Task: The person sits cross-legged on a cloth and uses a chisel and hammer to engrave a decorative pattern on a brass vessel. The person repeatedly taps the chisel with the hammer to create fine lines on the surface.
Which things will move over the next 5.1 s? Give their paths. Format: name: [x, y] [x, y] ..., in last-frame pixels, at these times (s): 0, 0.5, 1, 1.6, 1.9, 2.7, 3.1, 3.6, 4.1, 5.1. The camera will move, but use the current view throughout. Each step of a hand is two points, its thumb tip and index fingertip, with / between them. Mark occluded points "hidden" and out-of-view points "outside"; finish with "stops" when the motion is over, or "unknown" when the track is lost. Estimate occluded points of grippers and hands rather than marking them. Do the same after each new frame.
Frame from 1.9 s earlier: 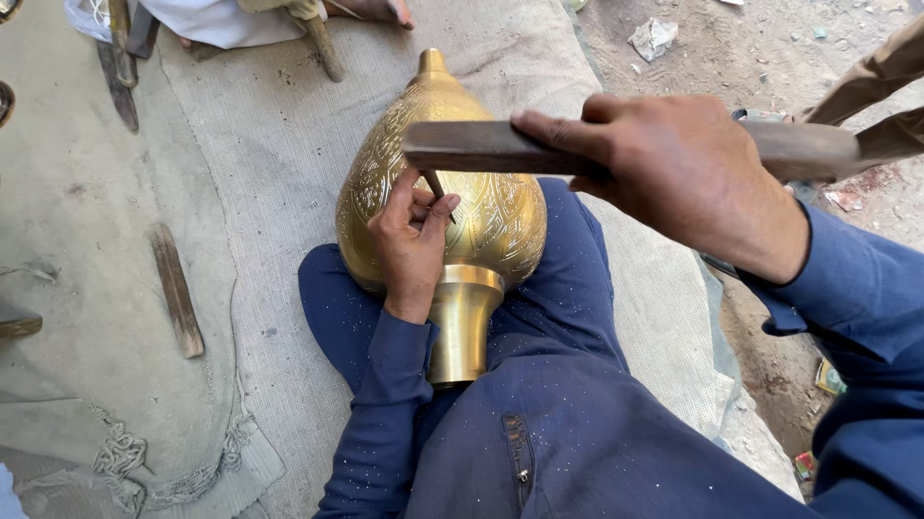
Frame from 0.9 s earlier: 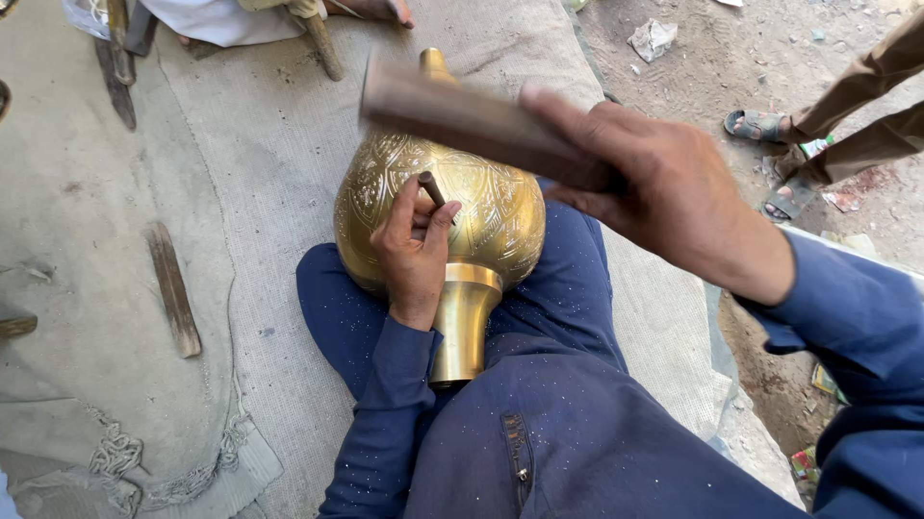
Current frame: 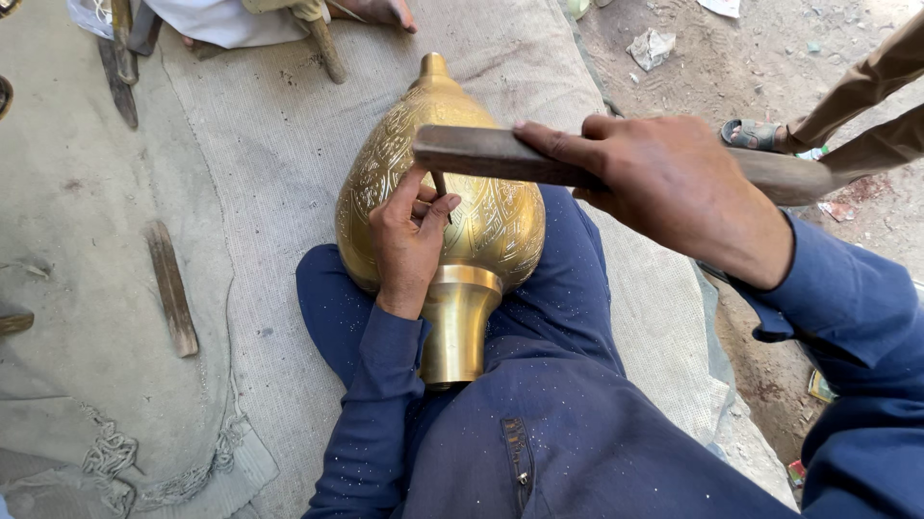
small metal chisel: [442, 193] [442, 200] [444, 206] [437, 195] [438, 192] [442, 203] [441, 208] [440, 212] [437, 197] [444, 209]
long wooden hammer stick: [606, 163] [607, 170] [597, 176] [575, 126] [564, 132] [592, 157] [600, 168] [604, 178] [599, 158] [563, 157]
left hand: [460, 197]/[433, 149] [459, 203]/[431, 163] [459, 209]/[433, 173] [453, 202]/[432, 157] [458, 201]/[434, 160] [458, 210]/[435, 176] [460, 215]/[435, 180] [459, 218]/[435, 185] [459, 206]/[433, 166] [459, 217]/[436, 183]
right hand: [576, 195]/[523, 130] [575, 206]/[523, 140] [563, 218]/[514, 142] [563, 184]/[577, 83] [564, 175]/[551, 87] [584, 188]/[549, 127] [581, 185]/[531, 138] [576, 197]/[545, 141] [574, 179]/[538, 125] [563, 198]/[541, 125]

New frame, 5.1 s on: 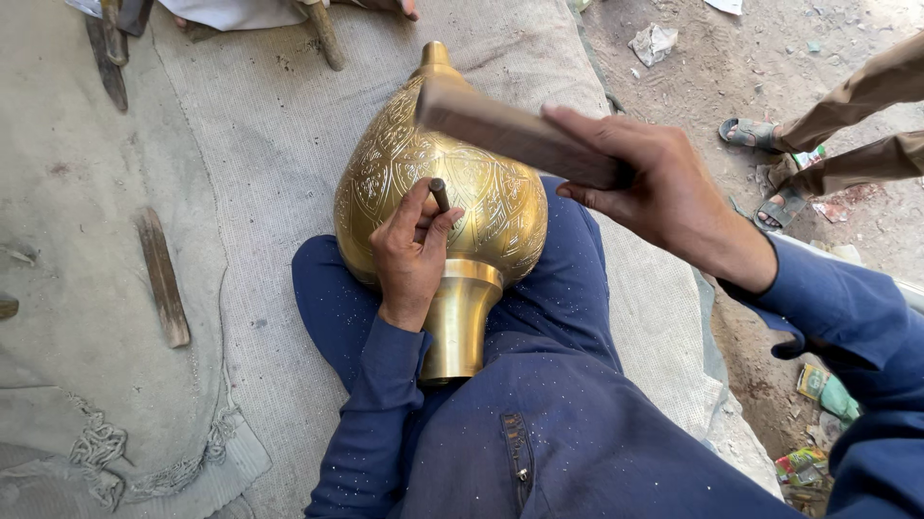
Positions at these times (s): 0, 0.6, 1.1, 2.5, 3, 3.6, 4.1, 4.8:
small metal chisel: [443, 202] [441, 222] [439, 199] [447, 212] [446, 215] hidden hidden hidden
long wooden hammer stick: [566, 151] [593, 182] [585, 164] [598, 210] [573, 215] [614, 315] [616, 302] [616, 302]
left hand: [458, 210]/[436, 175] [462, 219]/[446, 204] [457, 207]/[438, 169] [465, 220]/[447, 192] [463, 223]/[447, 194] [403, 320]/[417, 315] [425, 309]/[448, 302] [410, 321]/[426, 325]
right hand: [565, 193]/[545, 117] [581, 203]/[547, 149] [563, 199]/[546, 129] [573, 238]/[546, 176] [565, 250]/[566, 170] [600, 319]/[619, 298] [524, 160]/[524, 132] [546, 199]/[529, 183]

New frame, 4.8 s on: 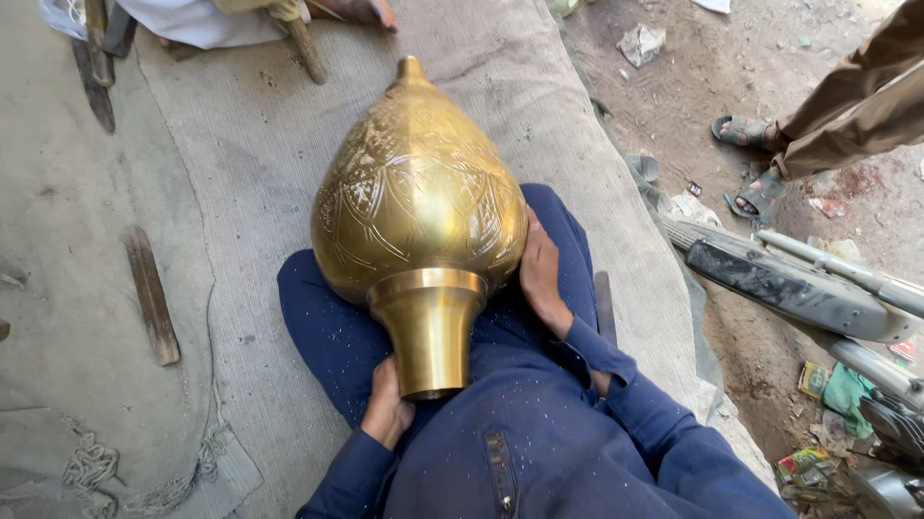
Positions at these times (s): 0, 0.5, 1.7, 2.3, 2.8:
small metal chisel: hidden [332, 342] [409, 170] [417, 175] [418, 177]
long wooden hammer stick: [605, 314] [604, 318] [561, 107] [532, 118] [508, 114]
left hand: [403, 331]/[419, 334] [339, 325]/[331, 319] [427, 181]/[404, 130] [433, 189]/[412, 147] [438, 191]/[412, 149]
right hand: [533, 206]/[517, 189] [582, 326]/[610, 300] [541, 184]/[549, 100] [517, 176]/[490, 95] [511, 173]/[484, 95]

